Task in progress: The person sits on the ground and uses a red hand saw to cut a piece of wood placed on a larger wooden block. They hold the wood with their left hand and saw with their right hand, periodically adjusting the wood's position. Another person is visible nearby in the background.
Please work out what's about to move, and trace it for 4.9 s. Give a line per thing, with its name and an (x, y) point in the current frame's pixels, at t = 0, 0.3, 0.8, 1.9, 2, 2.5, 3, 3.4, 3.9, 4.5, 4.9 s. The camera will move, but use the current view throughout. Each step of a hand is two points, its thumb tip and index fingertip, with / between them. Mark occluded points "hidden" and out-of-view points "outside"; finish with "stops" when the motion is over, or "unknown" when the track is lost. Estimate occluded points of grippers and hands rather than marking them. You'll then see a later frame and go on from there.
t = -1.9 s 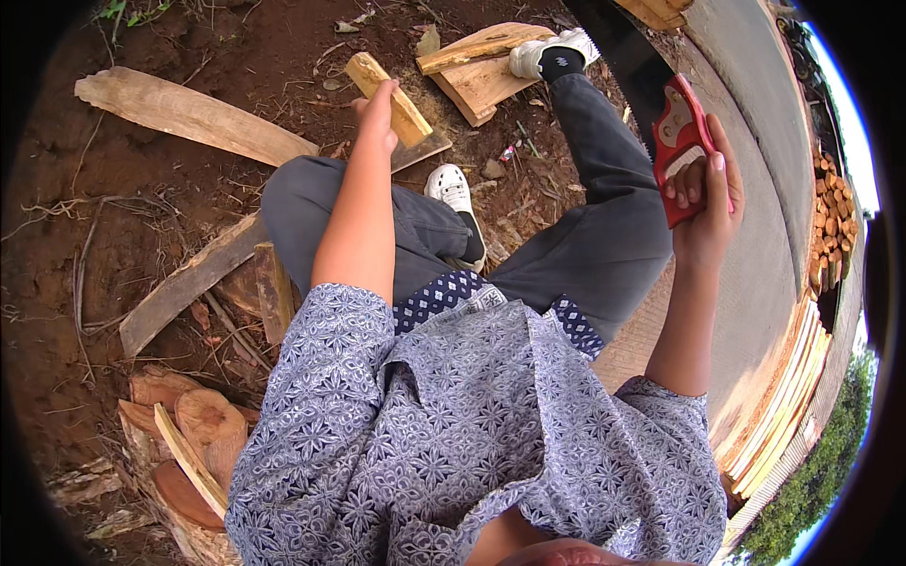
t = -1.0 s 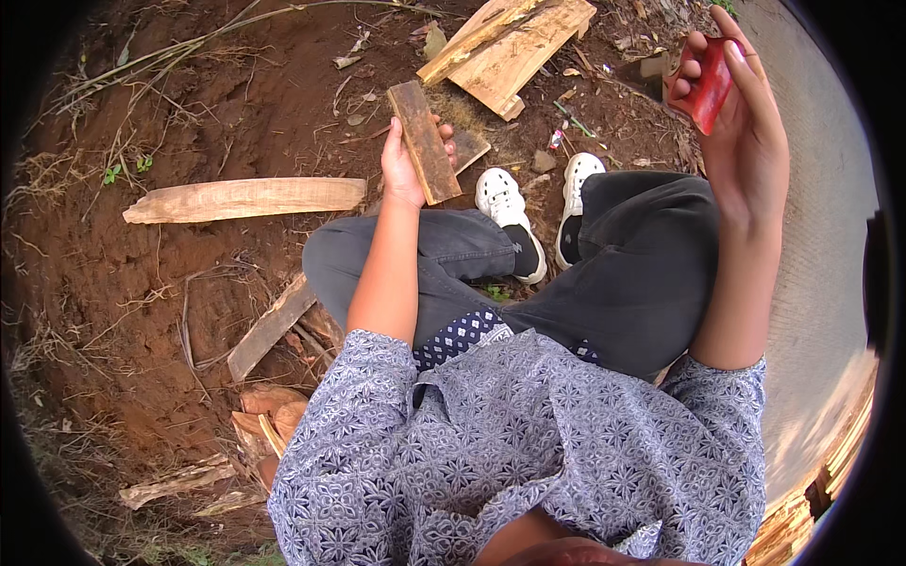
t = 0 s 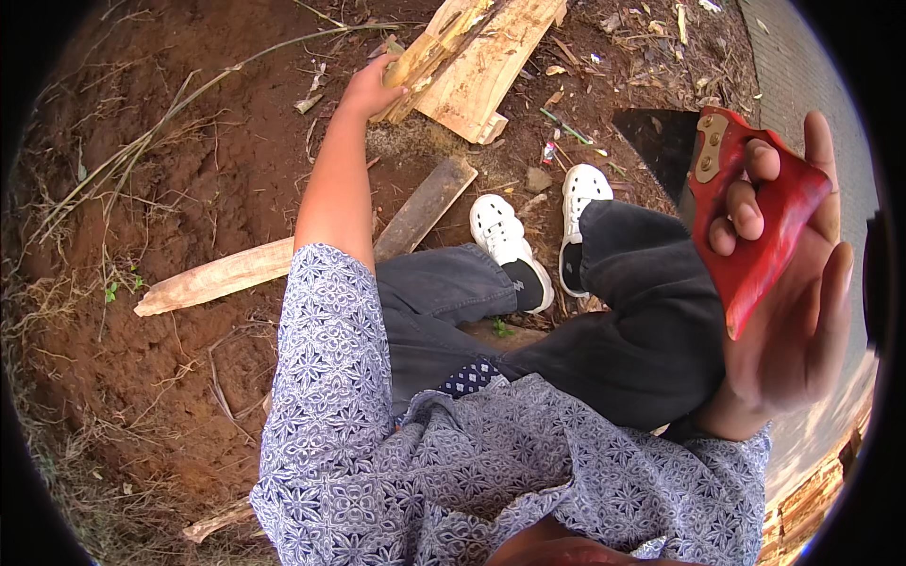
red-handled hand saw: (712, 170) (711, 159) (718, 152) (718, 145) (720, 146) (718, 141) (722, 136) (723, 137) (724, 131) (729, 131) (664, 124)
short yellow wood piece with bark face: (413, 59) (411, 58) (415, 48) (407, 50) (412, 48) (410, 45) (412, 42) (413, 40) (415, 39) (417, 41) (401, 100)
left hand: (406, 90)/(393, 57) (408, 86)/(397, 51) (409, 80)/(398, 47) (399, 74)/(386, 43) (402, 75)/(390, 45) (408, 71)/(392, 42) (409, 70)/(395, 39) (410, 67)/(394, 37) (424, 73)/(392, 45) (411, 78)/(383, 54) (337, 142)/(411, 116)

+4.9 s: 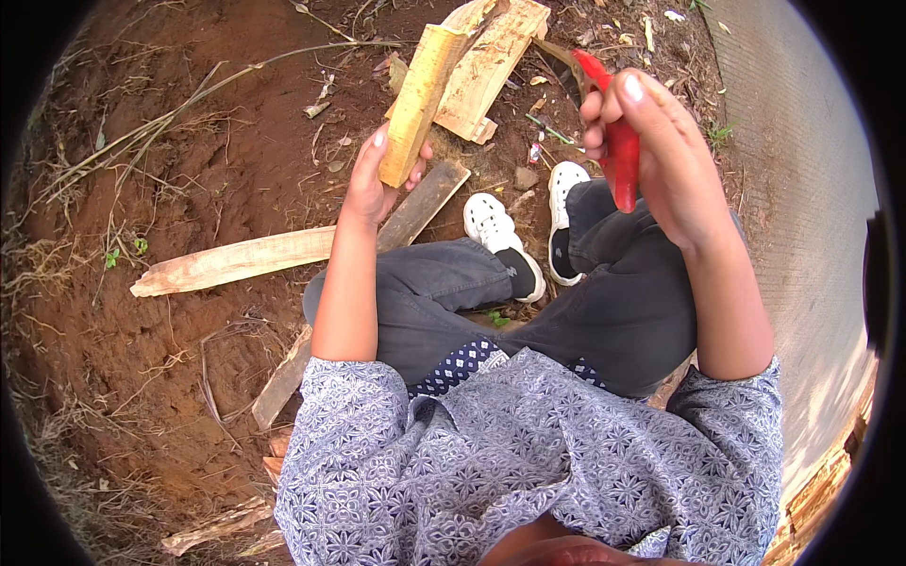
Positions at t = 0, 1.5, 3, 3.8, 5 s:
red-handled hand saw: (595, 82) (607, 187) (603, 116) (555, 132) (527, 144)
short yellow wood piece with bark face: (420, 105) (585, 129) (424, 85) stops
left hand: (372, 126)/(423, 122) (573, 222)/(520, 116) (411, 126)/(390, 110) (412, 115)/(390, 101) (412, 113)/(390, 102)
right hand: (618, 84)/(594, 110) (621, 120)/(615, 136) (739, 117)/(659, 73) (659, 98)/(606, 69) (607, 116)/(573, 82)

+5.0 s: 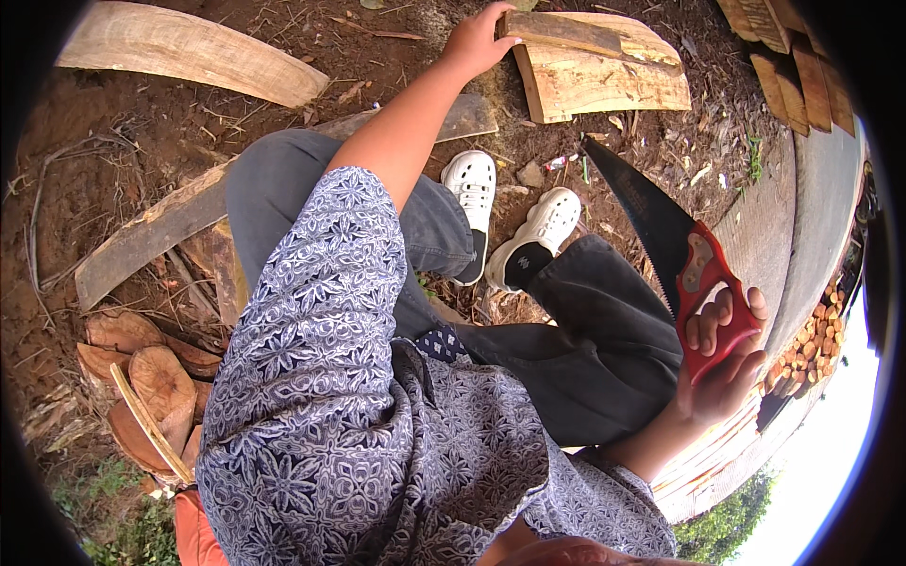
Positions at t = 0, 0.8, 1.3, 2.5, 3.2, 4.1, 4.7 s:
red-handled hand saw: (688, 258) (685, 259) (692, 260) (722, 320) (725, 421) (650, 164) (640, 180)
short yellow wood piece with bark face: (561, 33) (559, 31) (573, 31) (495, 52) (506, 68) (499, 61) (487, 65)
long split wood stick: (602, 51) (602, 51) (602, 51) (552, 66) (555, 71) (542, 73) (543, 68)
left hand: (518, 37)/(510, 7) (515, 41)/(505, 4) (541, 41)/outside (453, 77)/(463, 45) (457, 84)/(472, 58) (462, 84)/(467, 51) (452, 90)/(453, 55)
right hand: (770, 364)/(751, 283) (769, 360)/(748, 281) (761, 366)/(742, 283) (751, 379)/(747, 314) (711, 504)/(718, 478) (642, 218)/(664, 177) (621, 228)/(644, 184)

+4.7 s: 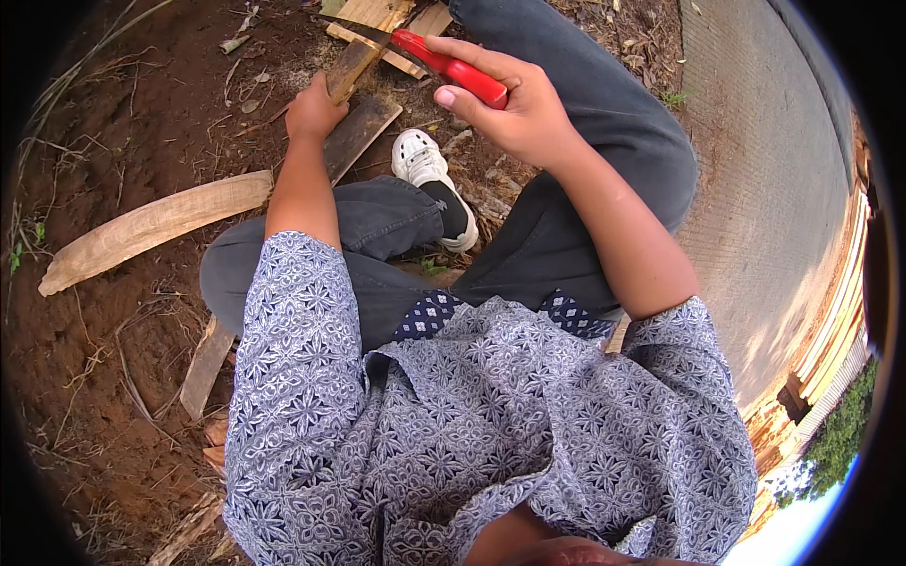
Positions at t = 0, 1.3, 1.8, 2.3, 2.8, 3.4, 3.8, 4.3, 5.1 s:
red-handled hand saw: (408, 48) (423, 93) (385, 60) (430, 94) (395, 61) (391, 57) stops
short yellow wood piece with bark face: (351, 69) (343, 80) (344, 76) (340, 86) (257, 115) (223, 357) (251, 324) (251, 308) (273, 327)
long split wood stick: (382, 34) (377, 44) (372, 62) (369, 67) (346, 90) stops
left hand: (344, 107)/(324, 85) (345, 113)/(324, 92) (345, 110)/(324, 93) (341, 108)/(318, 87) (283, 109)/(259, 104) (239, 354)/(220, 356) (270, 317)/(251, 317) (263, 294)/(244, 293) (306, 322)/(283, 331)
right hand: (437, 96)/(428, 44) (454, 142)/(457, 94) (402, 84)/(401, 56) (461, 129)/(461, 82) (411, 87)/(413, 54) (422, 72)/(419, 48) (421, 63)/(417, 38) (419, 72)/(416, 44) (420, 72)/(414, 46)

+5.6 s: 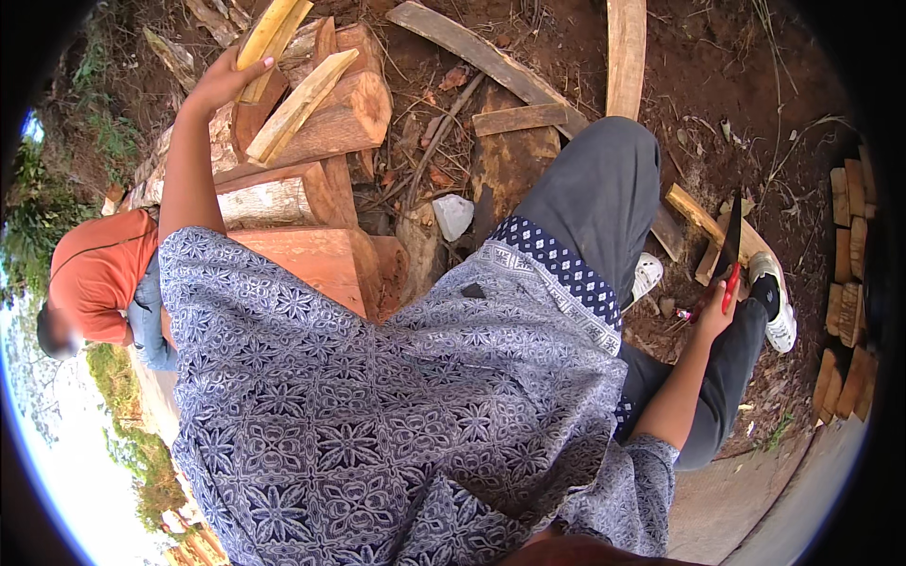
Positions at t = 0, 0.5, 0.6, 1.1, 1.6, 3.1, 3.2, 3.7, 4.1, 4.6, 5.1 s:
red-handled hand saw: (732, 258) (737, 259) (728, 253) (732, 258) (731, 257) (736, 253) (740, 250) (732, 268) (738, 271) (752, 315) (752, 262)
short yellow wood piece with bark face: (266, 31) (282, 88) (266, 97) (272, 81) (286, 78) stops
long split wood stick: (702, 218) (702, 218) (702, 218) (702, 218) (702, 218) (711, 225) (712, 228) (707, 245) stops
short yellow wood offcut: (279, 48) (295, 97) (278, 104) (282, 95) (290, 95) stops
left hand: (272, 60)/(258, 52) (292, 86)/(280, 63) (272, 95)/(264, 68) (287, 61)/(264, 53) (702, 184)/(710, 167) (671, 204)/(681, 189) (672, 209)/(683, 194) (669, 224)/(683, 211) (672, 230)/(682, 211) (676, 235)/(686, 213) (681, 235)/(682, 215)
right hand: (723, 282)/(737, 275) (728, 285)/(743, 279) (716, 280)/(731, 272) (720, 284)/(736, 278) (717, 280)/(732, 275) (724, 270)/(739, 267) (726, 269)/(741, 269) (719, 287)/(735, 286) (726, 291)/(738, 289) (752, 343)/(759, 337) (752, 277)/(760, 272)

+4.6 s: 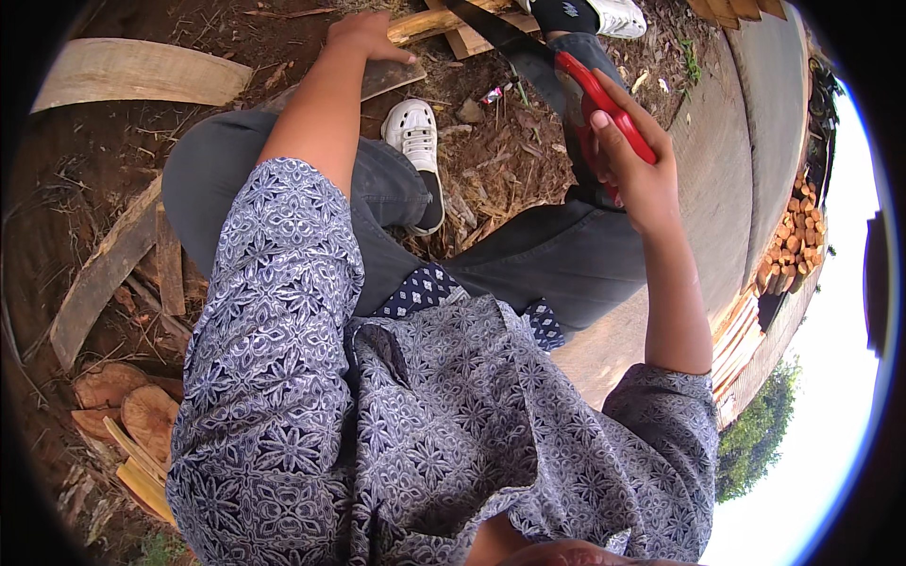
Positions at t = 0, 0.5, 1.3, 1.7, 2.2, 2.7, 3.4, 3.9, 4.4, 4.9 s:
red-handled hand saw: (559, 74) (492, 10) (477, 13) (553, 112) (475, 23) (489, 29) (474, 18) (562, 113) (477, 26) (517, 53)
right hand: (593, 115)/(594, 82) (511, 28)/(515, 6) (483, 42)/(497, 13) (576, 165)/(587, 121) (488, 63)/(501, 31) (509, 80)/(518, 47) (476, 54)/(489, 22) (592, 170)/(599, 125) (487, 73)/(499, 41) (546, 91)/(549, 59)

